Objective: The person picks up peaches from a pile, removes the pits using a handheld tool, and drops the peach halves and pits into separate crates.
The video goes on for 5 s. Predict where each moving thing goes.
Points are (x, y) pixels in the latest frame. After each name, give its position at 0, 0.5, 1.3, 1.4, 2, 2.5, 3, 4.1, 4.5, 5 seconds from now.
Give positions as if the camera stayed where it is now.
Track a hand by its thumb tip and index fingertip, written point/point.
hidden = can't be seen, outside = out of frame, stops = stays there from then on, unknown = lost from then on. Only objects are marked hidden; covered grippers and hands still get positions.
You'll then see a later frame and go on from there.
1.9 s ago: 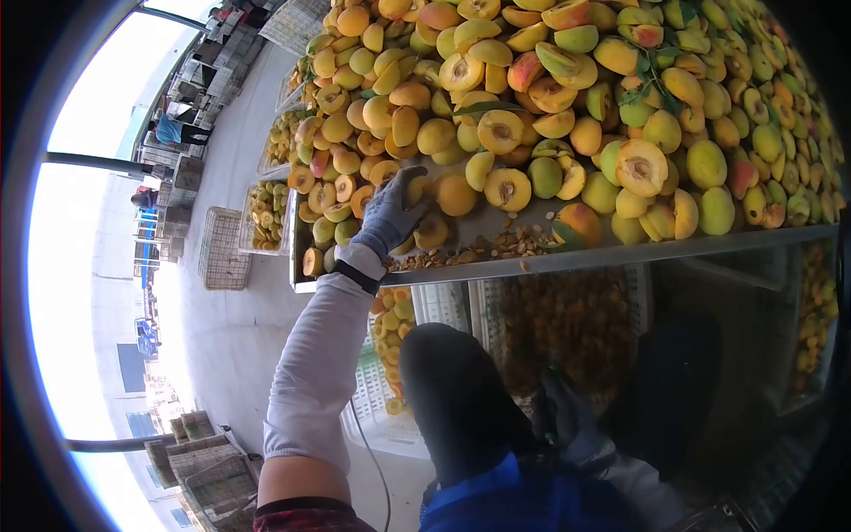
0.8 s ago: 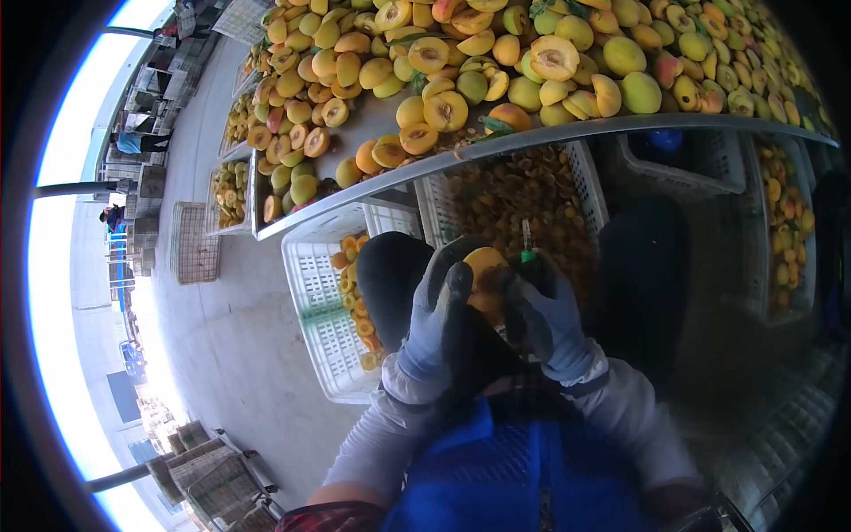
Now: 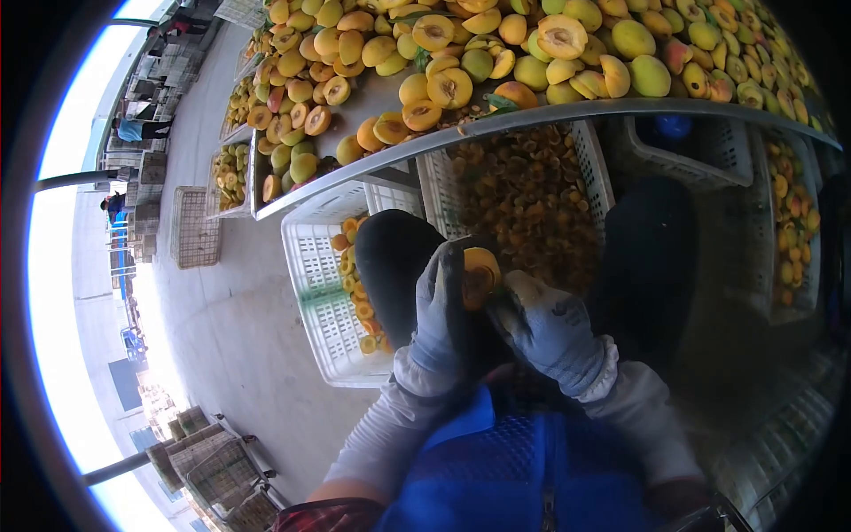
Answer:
green-handled pitting tool: (497, 293) (500, 306) (506, 300) (505, 301) (505, 309) (504, 296) (510, 253) (504, 275) (513, 286) (517, 295)
yellow peach half: (479, 275) (489, 281) (504, 273) (504, 273) (511, 269) (413, 286) hidden hidden hidden hidden
yellow peach half: (391, 128) (391, 128) (391, 128) (391, 128) (391, 128) (391, 128) (389, 121) (498, 246) (508, 260) (517, 267)
peach pit: (473, 286) hidden hidden hidden hidden (495, 272) hidden hidden hidden hidden
peach pit: hidden hidden hidden hidden hidden hidden hidden (493, 255) (506, 267) (514, 274)
left hand: (490, 273)/(468, 231) (485, 278)/(490, 243) (498, 265)/(502, 250) (496, 267)/(499, 249) (501, 254)/(509, 246) (416, 276)/(402, 250) (397, 135)/(376, 111) (511, 244)/(501, 214) (511, 254)/(517, 226) (521, 268)/(528, 229)
right hand: (496, 304)/(510, 291) (498, 321)/(503, 303) (509, 300)/(500, 327) (508, 298)/(501, 330) (511, 292)/(507, 331) (517, 276)/(507, 324) (518, 249)/(499, 289) (504, 289)/(506, 266) (505, 301)/(509, 287) (511, 311)/(510, 283)

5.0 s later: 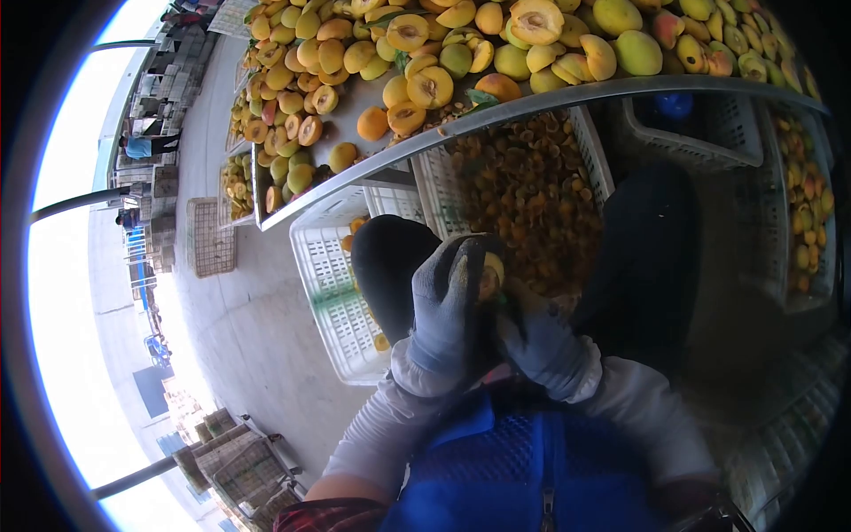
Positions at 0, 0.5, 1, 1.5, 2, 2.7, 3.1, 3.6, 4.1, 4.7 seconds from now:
green-handled pitting tool: (499, 299) (502, 307) (492, 312) (505, 279) (499, 247) (480, 261) (484, 280) (485, 295) (495, 300) (498, 267)
yellow peach half: (488, 275) (501, 271) (490, 277) (346, 275) hidden hidden hidden hidden hidden hidden
yellow-green peach half: (343, 157) (343, 157) (343, 157) (343, 157) (343, 151) (462, 233) (474, 245) (482, 266) (492, 267) hidden
peach pit: (487, 282) (491, 272) (495, 264) (498, 257) (495, 228) hidden hidden hidden hidden hidden
left hand: (498, 274)/(497, 235) (497, 266)/(502, 236) (489, 268)/(495, 246) (330, 258)/(347, 243) (354, 149)/(333, 147) (463, 237)/(433, 194) (485, 258)/(457, 215) (480, 265)/(481, 234) (479, 249)/(500, 242) (366, 166)/(344, 161)
right hand: (492, 317)/(493, 287) (510, 297)/(503, 329) (503, 294)/(491, 333) (518, 267)/(492, 293) (502, 249)/(484, 274) (471, 280)/(480, 266) (481, 313)/(480, 285) (484, 297)/(472, 312) (504, 293)/(497, 324) (501, 262)/(496, 290)

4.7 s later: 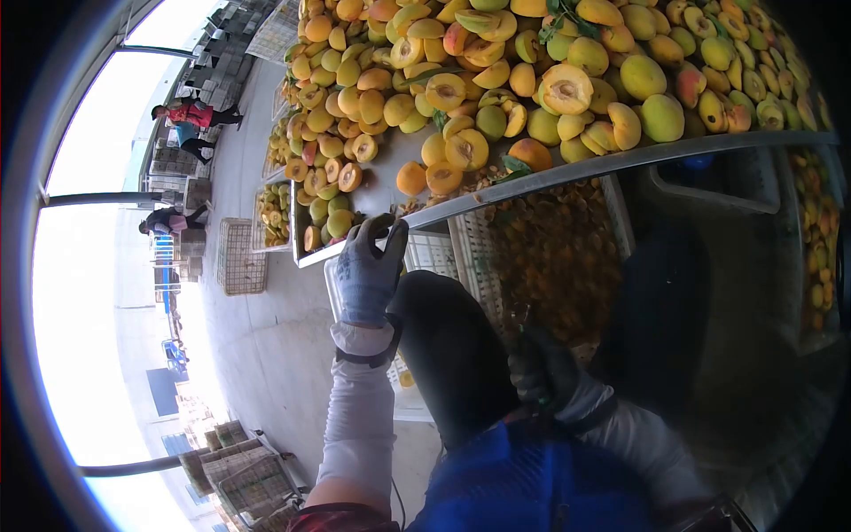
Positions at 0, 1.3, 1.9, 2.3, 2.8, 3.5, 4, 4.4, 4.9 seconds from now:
green-handled pitting tool: (523, 329) (520, 351) (525, 363) (527, 369) (524, 353) (521, 302) (510, 338) (521, 339) (519, 353)
orange-yellow peach half: (444, 177) (508, 337) (520, 347) (527, 338) (378, 310) hidden hidden hidden hidden
orange peach half: (412, 178) (412, 178) (412, 178) (412, 178) (412, 178) (454, 246) (493, 316) (510, 320) (500, 334)
left hand: (407, 230)/(386, 220) (516, 336)/(508, 305) (529, 355)/(523, 320) (527, 337)/(529, 316) (371, 303)/(370, 294) (447, 236)/(455, 229) (481, 305)/(494, 289) (501, 336)/(503, 289) (499, 329)/(493, 300)
right hand: (526, 323)/(519, 349) (515, 364)/(526, 343) (514, 385)/(520, 358) (530, 362)/(526, 394) (535, 337)/(520, 379) (517, 329)/(507, 328) (506, 362)/(500, 340) (518, 364)/(515, 348) (509, 369)/(514, 347)

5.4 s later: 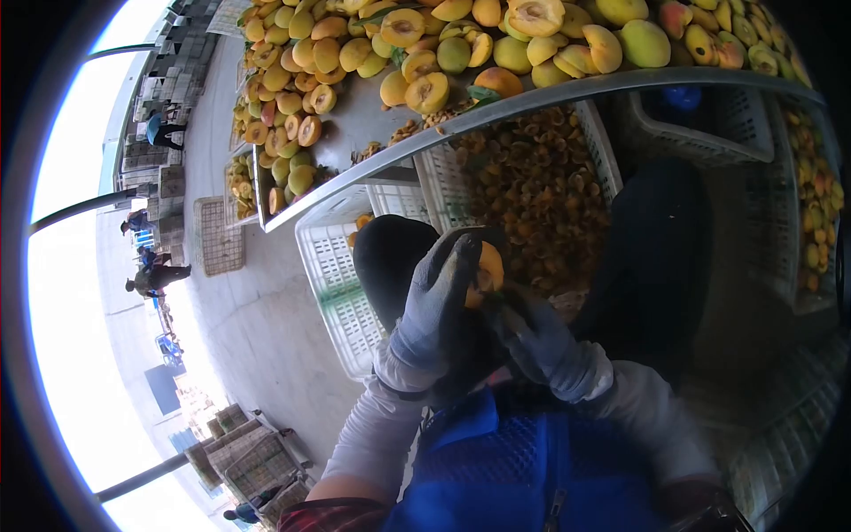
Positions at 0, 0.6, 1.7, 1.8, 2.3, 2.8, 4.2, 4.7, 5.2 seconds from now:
green-handled pitting tool: (489, 297) (504, 299) (526, 231) (547, 214) (493, 260) (491, 294) (517, 235) (486, 268) (496, 292)
yellow peach half: (427, 92) (427, 92) (443, 94) (447, 104) (470, 239) (483, 268) hidden hidden hidden
yellow peach half: (394, 88) (394, 88) (394, 88) (394, 88) (394, 88) (394, 88) (398, 92) (461, 247) (476, 261)
left hand: (466, 248)/(492, 240) (502, 275)/(491, 242) (448, 97)/(428, 74) (456, 118)/(445, 83) (478, 241)/(464, 200) (481, 269)/(486, 236) (409, 105)/(393, 81) (429, 234)/(462, 213) (482, 267)/(475, 226)
right hand: (492, 314)/(480, 296) (517, 287)/(494, 319) (526, 249)/(511, 262) (523, 268)/(518, 245) (494, 270)/(498, 253) (487, 326)/(480, 306) (523, 243)/(504, 266) (480, 284)/(487, 255) (487, 315)/(490, 294)

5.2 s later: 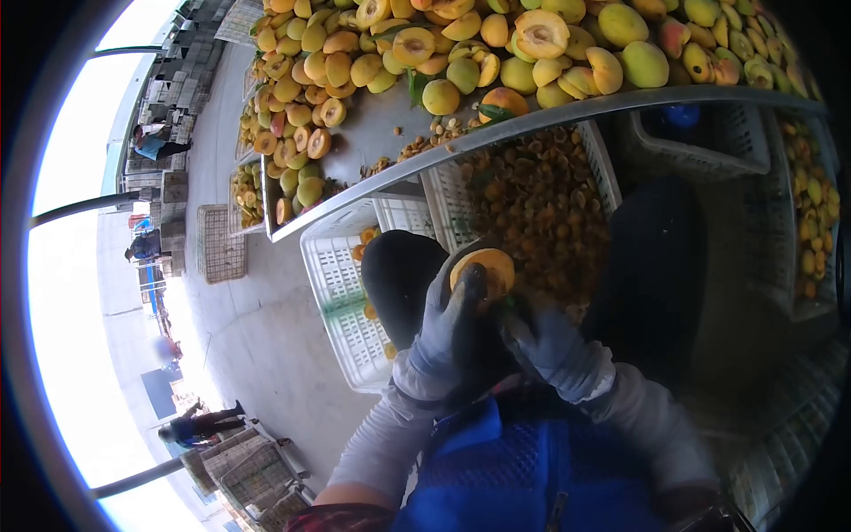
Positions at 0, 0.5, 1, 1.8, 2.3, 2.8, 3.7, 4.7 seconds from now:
green-handled pitting tool: (503, 303) (498, 315) (491, 326) (498, 312) (507, 321) (505, 303) (507, 248) (490, 266)
yellow peach half: (484, 274) (485, 289) (496, 296) (497, 280) (510, 284) (420, 303) hidden hidden
left hand: (490, 280)/(485, 241) (500, 296)/(492, 255) (492, 276)/(507, 269) (489, 276)/(490, 255) (495, 270)/(500, 251) (407, 291)/(409, 271) (339, 55)/(323, 46) (346, 176)/(329, 150)
right hand: (494, 325)/(497, 306) (494, 322)/(482, 329) (491, 330)/(475, 339) (500, 344)/(489, 318) (514, 304)/(516, 347) (517, 286)/(509, 332) (513, 241)/(500, 271) (495, 255)/(487, 286)

